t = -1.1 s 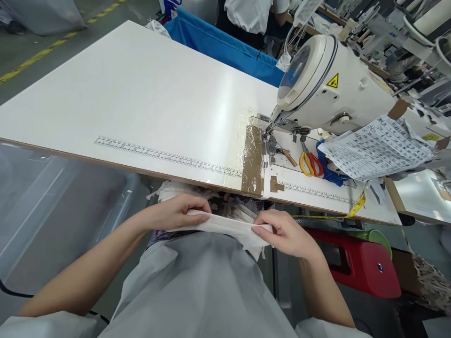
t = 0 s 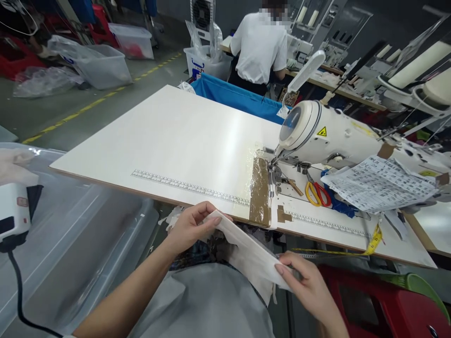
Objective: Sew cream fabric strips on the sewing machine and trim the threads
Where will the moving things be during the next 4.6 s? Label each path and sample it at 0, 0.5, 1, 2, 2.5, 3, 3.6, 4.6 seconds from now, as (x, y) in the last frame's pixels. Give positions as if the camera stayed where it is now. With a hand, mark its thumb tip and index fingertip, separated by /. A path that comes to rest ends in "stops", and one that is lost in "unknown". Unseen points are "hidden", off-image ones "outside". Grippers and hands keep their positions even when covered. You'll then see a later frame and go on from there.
cream fabric strip: (247, 248) (235, 243) (242, 240) (231, 249) (231, 248) (230, 247) (231, 252) (232, 253)
scissors with red and yellow handles: (315, 190) (315, 190) (318, 197) (274, 249) (273, 248) (270, 248) (267, 251) (261, 248)
left hand: (223, 216)/(218, 222) (231, 224)/(239, 221) (235, 238)/(257, 237) (239, 239)/(238, 244) (239, 239)/(238, 243) (241, 241)/(234, 247) (244, 247)/(235, 251) (244, 248)/(235, 250)
right hand: (278, 263)/(279, 272) (278, 236)/(270, 231) (317, 203)/(321, 204) (277, 254)/(284, 246) (274, 255)/(280, 244) (273, 252)/(280, 247) (269, 253)/(281, 255) (264, 250)/(271, 249)

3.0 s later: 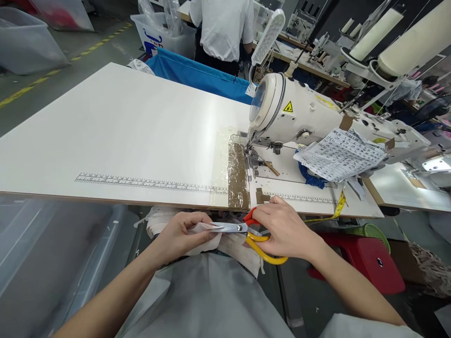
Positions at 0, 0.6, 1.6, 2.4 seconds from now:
scissors with red and yellow handles: (249, 231) (247, 235) (241, 232) (292, 180)
right hand: (252, 235)/(258, 228) (248, 236)/(260, 236) (244, 234)/(251, 232) (289, 183)/(293, 184)

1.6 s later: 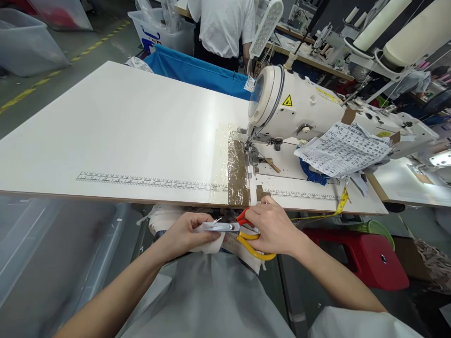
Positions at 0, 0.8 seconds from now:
scissors with red and yellow handles: (241, 229) (292, 176)
left hand: (222, 233)/(215, 237) (217, 225)/(208, 232)
right hand: (244, 231)/(251, 228) (290, 180)/(295, 181)

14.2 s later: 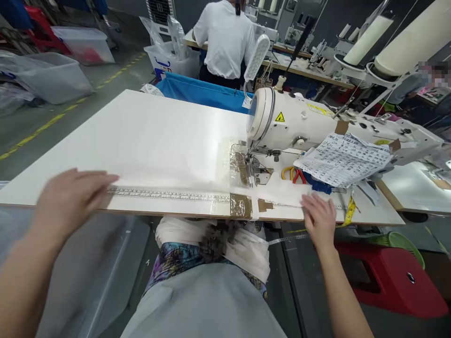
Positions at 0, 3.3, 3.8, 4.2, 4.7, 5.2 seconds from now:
cream fabric strip: (208, 195) (223, 207) (206, 238) (242, 267) (215, 262) (214, 255)
right hand: (309, 207)/(302, 201) (275, 218)/(273, 209) (289, 214)/(282, 210) (241, 248)/(234, 247) (231, 247)/(239, 252) (235, 233)/(242, 242)

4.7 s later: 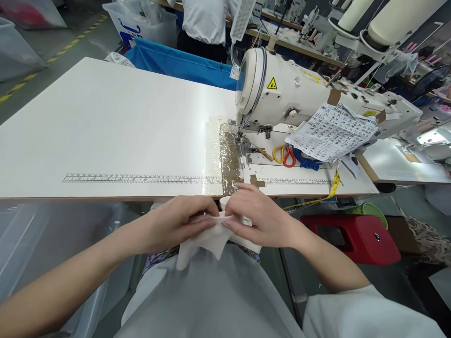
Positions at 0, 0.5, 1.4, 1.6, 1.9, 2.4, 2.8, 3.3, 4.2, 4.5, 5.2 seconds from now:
cream fabric strip: (209, 237) (208, 231) (208, 233) (207, 233) (208, 235) (215, 224) (217, 226) (221, 227) (207, 214) (203, 194) (203, 211)
scissors with red and yellow handles: (283, 154) (283, 154) (283, 154) (283, 154) (283, 154) (283, 154) (283, 154) (283, 154) (283, 154) (284, 154) (274, 209)
left hand: (214, 220)/(212, 223) (220, 213)/(204, 222) (221, 213)/(207, 222) (221, 213)/(206, 222) (219, 215)/(209, 223) (186, 222)/(194, 222) (181, 219)/(194, 218) (182, 212)/(185, 216) (179, 167)/(185, 178) (205, 190)/(217, 184) (210, 198)/(211, 187)
right hand: (225, 221)/(234, 225) (229, 209)/(236, 216) (219, 209)/(230, 218) (218, 209)/(234, 217) (219, 211)/(236, 216) (243, 209)/(262, 216) (245, 213)/(264, 223) (257, 217)/(269, 228) (227, 224)/(226, 233) (288, 153)/(288, 153) (265, 216)/(282, 209)

